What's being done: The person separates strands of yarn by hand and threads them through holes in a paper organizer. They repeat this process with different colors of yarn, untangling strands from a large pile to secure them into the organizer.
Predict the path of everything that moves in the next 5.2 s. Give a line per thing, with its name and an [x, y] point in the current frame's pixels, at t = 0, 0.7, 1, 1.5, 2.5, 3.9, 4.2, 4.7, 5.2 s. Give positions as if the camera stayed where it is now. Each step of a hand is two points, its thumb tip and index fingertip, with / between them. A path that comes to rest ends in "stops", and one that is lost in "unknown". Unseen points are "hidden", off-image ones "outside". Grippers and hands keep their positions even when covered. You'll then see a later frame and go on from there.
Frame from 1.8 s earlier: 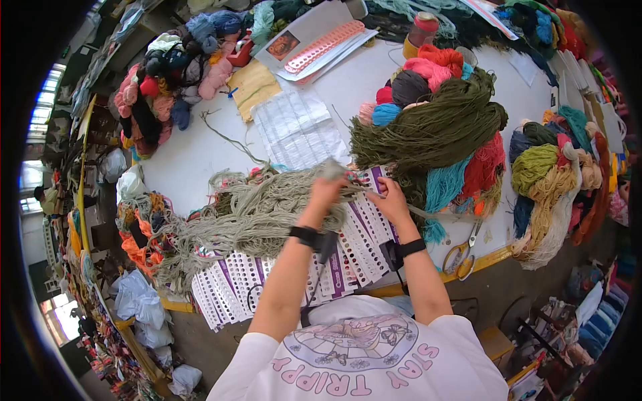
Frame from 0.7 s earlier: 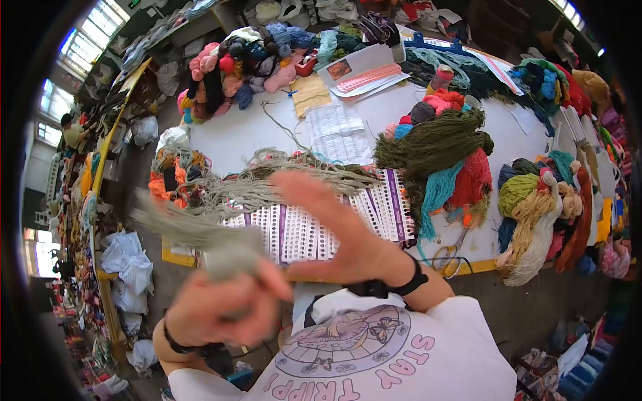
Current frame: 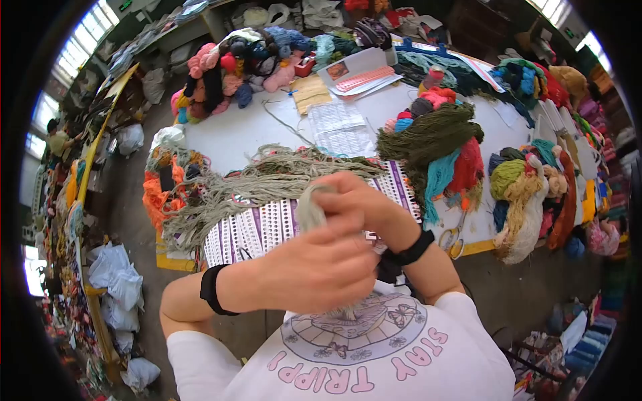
grey-green yarn skein: [313, 209] [276, 165] [295, 206] [326, 190] [494, 99] [459, 133] stops
cream yarn skein: [527, 223] [527, 223] [527, 223] [527, 223] [527, 223] [539, 199] [532, 205] [594, 214] [358, 236]
left hand: [351, 286]/[366, 272] [263, 176]/[268, 130] [299, 220]/[304, 190] [308, 200]/[307, 194] [425, 146]/[424, 143] [452, 194]/[449, 194] [452, 196]/[450, 196] [445, 211]/[443, 209] [399, 253]/[404, 218]
right hand: [311, 200]/[301, 204] [284, 206]/[287, 181] [305, 215]/[285, 182] [338, 183]/[339, 155] [503, 91]/[518, 75] [553, 192]/[555, 195] [544, 193]/[543, 195] [586, 211]/[589, 213] [411, 240]/[406, 201]

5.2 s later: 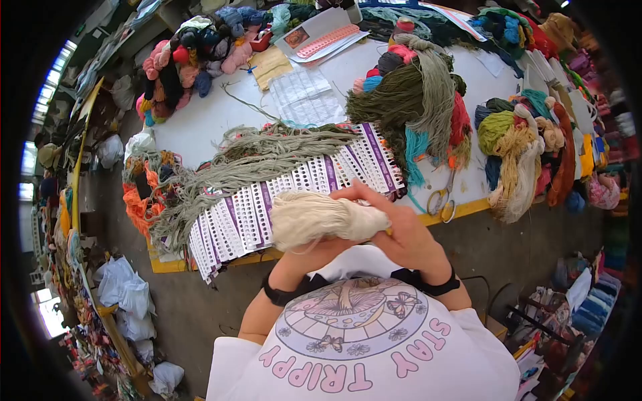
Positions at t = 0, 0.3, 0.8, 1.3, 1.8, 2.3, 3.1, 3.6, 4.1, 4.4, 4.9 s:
cream yarn skein: [323, 219] [267, 214] [290, 201] [280, 191] [142, 209] [194, 202] [212, 206] [174, 202] [181, 209] [199, 213] [206, 216]
left hand: [361, 241]/[361, 200] [274, 238]/[277, 224] [179, 246]/[184, 242] [256, 229]/[267, 226] [80, 193]/[87, 166] [140, 180]/[147, 170] [165, 179]/[173, 173] [119, 178]/[123, 170] [123, 195]/[128, 190] [146, 200]/[150, 198] [160, 199]/[165, 197]
right hand: [369, 227]/[354, 183] [303, 237]/[283, 219] [360, 170]/[355, 168] [244, 156]/[252, 157] [302, 193]/[301, 160] unknown

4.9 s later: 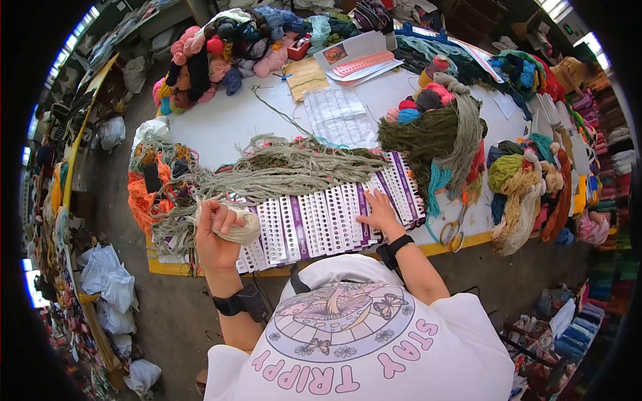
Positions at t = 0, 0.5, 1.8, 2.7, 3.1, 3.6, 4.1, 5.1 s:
cream yarn skein: [239, 227] [256, 229] [254, 216] [256, 217] [257, 217] [257, 217] [255, 218] [311, 273]
left hand: [203, 205]/[214, 204] [222, 208]/[234, 208] [316, 199]/[321, 209] [315, 197]/[319, 208] [315, 196]/[319, 207] [315, 196]/[319, 208] [314, 196]/[319, 208] [342, 319]/[342, 332]
right hand: [359, 220]/[367, 192] [359, 220]/[368, 192] [361, 214]/[367, 192] [330, 152]/[336, 126] [331, 152]/[335, 125] [331, 152]/[336, 126] [330, 150]/[335, 128] [356, 302]/[282, 262]

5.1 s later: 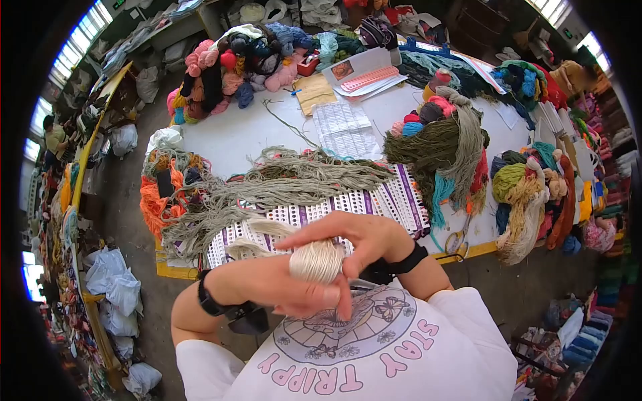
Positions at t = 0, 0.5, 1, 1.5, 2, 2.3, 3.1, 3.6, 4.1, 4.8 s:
cream yarn skein: [315, 261] [314, 237] [261, 221] [289, 223] [319, 207] [338, 209] [462, 243] [463, 234] stops
left hand: [340, 297]/[341, 315] [350, 267]/[352, 234] [232, 250]/[262, 239] [329, 236]/[313, 182] [333, 237]/[330, 229] [348, 207]/[354, 197] [398, 180]/[397, 182] [397, 176]/[389, 176] [398, 169]/[399, 172] [396, 174]/[397, 181]
right hand: [354, 281]/[288, 249] [339, 228]/[332, 231] [347, 219]/[331, 207] [338, 280]/[330, 264] [348, 231]/[351, 201] [350, 237]/[367, 192] [499, 200]/[503, 186] [412, 177]/[412, 169] [408, 168]/[408, 172] [413, 170]/[411, 173]

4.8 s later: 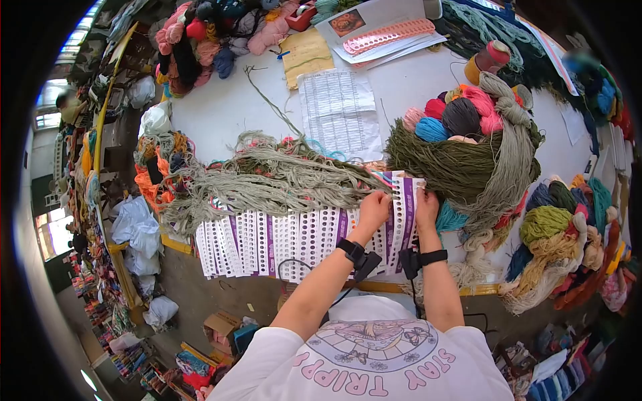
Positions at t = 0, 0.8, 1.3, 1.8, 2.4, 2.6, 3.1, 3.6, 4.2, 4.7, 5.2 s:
grey-green yarn strand: [385, 194] [289, 208] [261, 234] [229, 266] [214, 280] [213, 280] [216, 281] [217, 279] [221, 274] [218, 267] [272, 247]
white and purple paper organizer card: [405, 215] [406, 213] [397, 217] [400, 227] stops
left hand: [388, 195]/[388, 203] [249, 201]/[248, 213] [178, 241]/[190, 225] [196, 285]/[209, 278] [175, 293]/[187, 289] [173, 293]/[184, 290] [178, 289]/[187, 288] [178, 287]/[191, 285] [178, 278]/[191, 280] [184, 281]/[193, 278] [159, 205]/[157, 207]
right hand: [418, 188]/[417, 188] [417, 188]/[420, 188] [397, 197]/[410, 189] [208, 294]/[212, 289] [193, 301]/[193, 296] [193, 301]/[194, 295] [193, 300]/[195, 293] [194, 297]/[197, 290] [199, 293]/[198, 287] [195, 296]/[196, 289] [440, 302]/[434, 311]

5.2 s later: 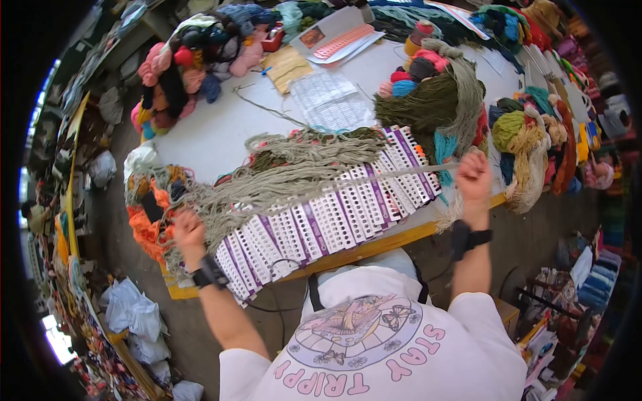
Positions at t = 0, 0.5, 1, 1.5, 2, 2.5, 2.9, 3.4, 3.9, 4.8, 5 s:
grey-green yarn strand: [336, 187] [385, 153] [397, 147] [402, 140] [400, 139] [396, 140] [391, 142] [362, 132] stops
white and purple paper organizer card: [416, 165] [416, 165] [416, 165] [412, 159] [413, 158] [412, 159] [412, 161] [411, 145] [410, 156] [414, 149] [414, 149]
left hand: [179, 212]/[177, 215] [285, 159]/[288, 155] [396, 146]/[395, 148] [391, 146]/[389, 143] [400, 141]/[401, 143] [389, 132]/[390, 133] [385, 132]/[386, 136] [329, 121]/[332, 122] [385, 143]/[381, 144] [388, 135]/[388, 139] [388, 134]/[388, 138]
right hand: [481, 153]/[482, 163] [461, 141]/[457, 137] [403, 145]/[400, 146] [407, 140]/[407, 141] [408, 139]/[408, 138] [406, 141]/[407, 140] [402, 141]/[404, 142] [394, 144]/[391, 132] [404, 125]/[402, 123] [398, 140]/[402, 133] [398, 141]/[401, 134]

